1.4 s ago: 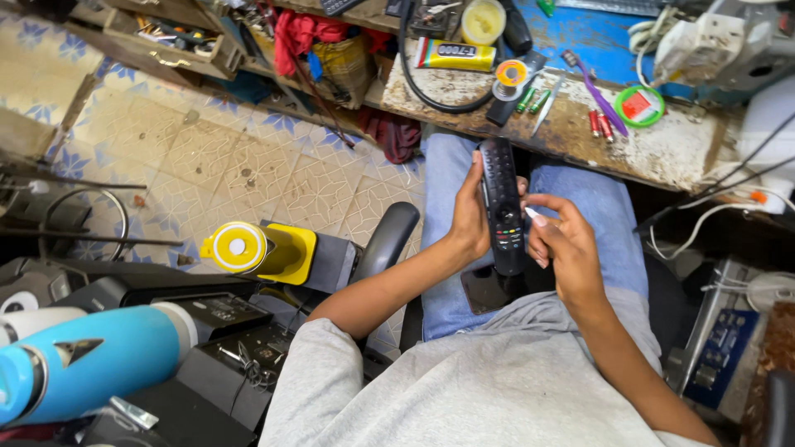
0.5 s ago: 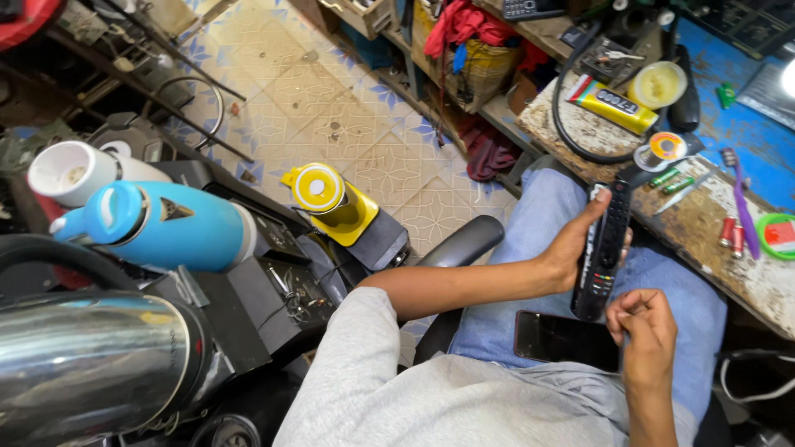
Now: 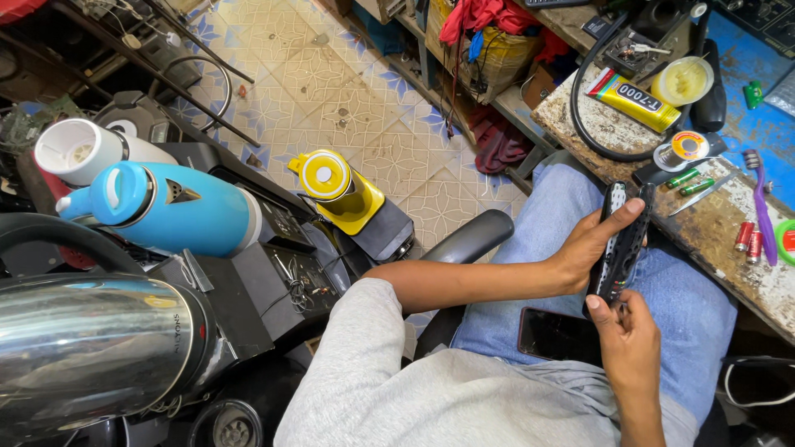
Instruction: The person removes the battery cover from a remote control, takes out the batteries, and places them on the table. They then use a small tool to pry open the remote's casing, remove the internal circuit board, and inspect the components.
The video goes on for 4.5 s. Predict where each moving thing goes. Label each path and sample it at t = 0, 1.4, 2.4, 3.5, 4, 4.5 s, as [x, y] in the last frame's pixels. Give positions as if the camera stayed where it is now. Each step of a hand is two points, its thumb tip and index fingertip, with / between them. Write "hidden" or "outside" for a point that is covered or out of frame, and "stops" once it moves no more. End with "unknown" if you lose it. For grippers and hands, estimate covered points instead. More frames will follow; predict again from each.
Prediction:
black remote front cover with buttons: [626, 245] [636, 246] [648, 254] [663, 253] [647, 232] [661, 237]
black remote back casing: [602, 250] [604, 251] [625, 241] [629, 242] [610, 232] [623, 234]
white and green circuit board: [611, 236] [613, 238] [634, 229] [641, 229] [613, 216] [630, 208]
left hand: [639, 209]/[638, 239] [632, 207]/[636, 224] [647, 239]/[657, 246] [651, 243]/[645, 265] [616, 201]/[653, 233] [623, 200]/[670, 240]
right hand: [595, 307]/[603, 313] [608, 308]/[616, 304] [608, 312]/[626, 332] [607, 311]/[640, 341] [673, 330]/[653, 294] [656, 340]/[651, 332]

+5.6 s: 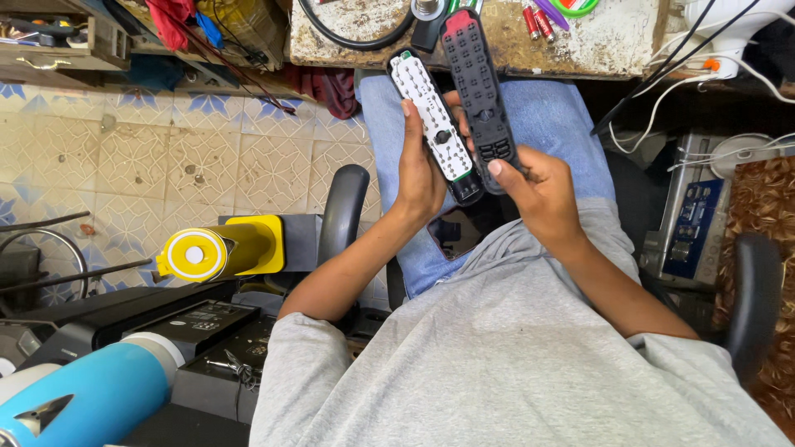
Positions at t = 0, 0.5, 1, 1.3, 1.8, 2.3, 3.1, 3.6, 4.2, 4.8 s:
black remote front cover with buttons: [479, 102] [488, 126] [503, 152] [535, 103] [521, 49] [528, 57] stops
black remote back casing: [436, 130] [422, 123] [429, 126] [439, 126] [460, 134] [475, 149] [465, 141] [472, 141] [476, 149] [483, 155]
white and green circuit board: [432, 118] [418, 111] [424, 113] [434, 113] [458, 119] [475, 136] [463, 129] [469, 130] [476, 137] [487, 142]
left hand: [407, 111]/[465, 103] [384, 107]/[460, 99] [389, 107]/[461, 104] [395, 107]/[470, 104] [422, 111]/[499, 115] [445, 123]/[520, 140] [429, 119]/[506, 135] [435, 123]/[508, 132] [446, 121]/[515, 143] [458, 126]/[527, 145]
right hand: [489, 165]/[493, 191] [515, 169]/[528, 189] [542, 147]/[544, 162] [569, 127]/[561, 141] [516, 115]/[520, 112] [544, 164]/[548, 170] [514, 209]/[520, 204] [512, 207]/[516, 199] [512, 210]/[503, 203] [514, 209]/[502, 199]

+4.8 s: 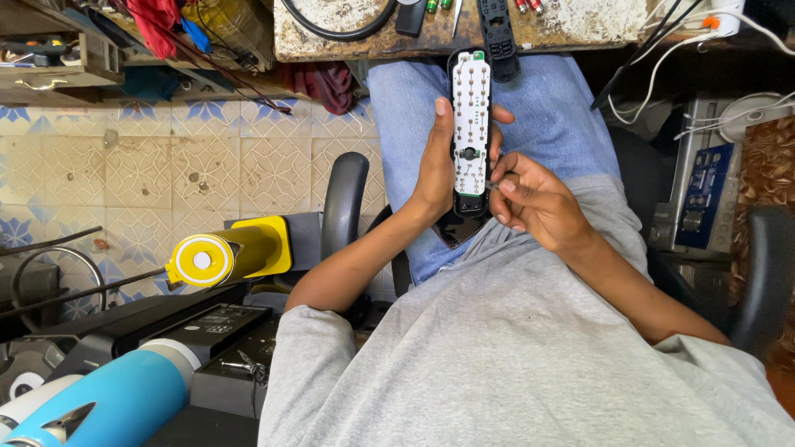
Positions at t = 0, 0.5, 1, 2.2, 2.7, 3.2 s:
black remote back casing: [468, 137] [468, 133] [473, 137] [476, 144] [442, 131] [409, 129]
white and green circuit board: [471, 123] [473, 124] [482, 128] [508, 153] [483, 151] [465, 173]
left hand: [440, 109]/[512, 123] [444, 113]/[508, 120] [459, 120]/[512, 126] [507, 138]/[511, 142] [488, 141]/[480, 133] [478, 155]/[468, 141]
right hand: [507, 189]/[494, 181] [509, 189]/[493, 174] [505, 189]/[492, 171] [510, 203]/[500, 200] [521, 211]/[495, 203] [540, 232]/[541, 225]

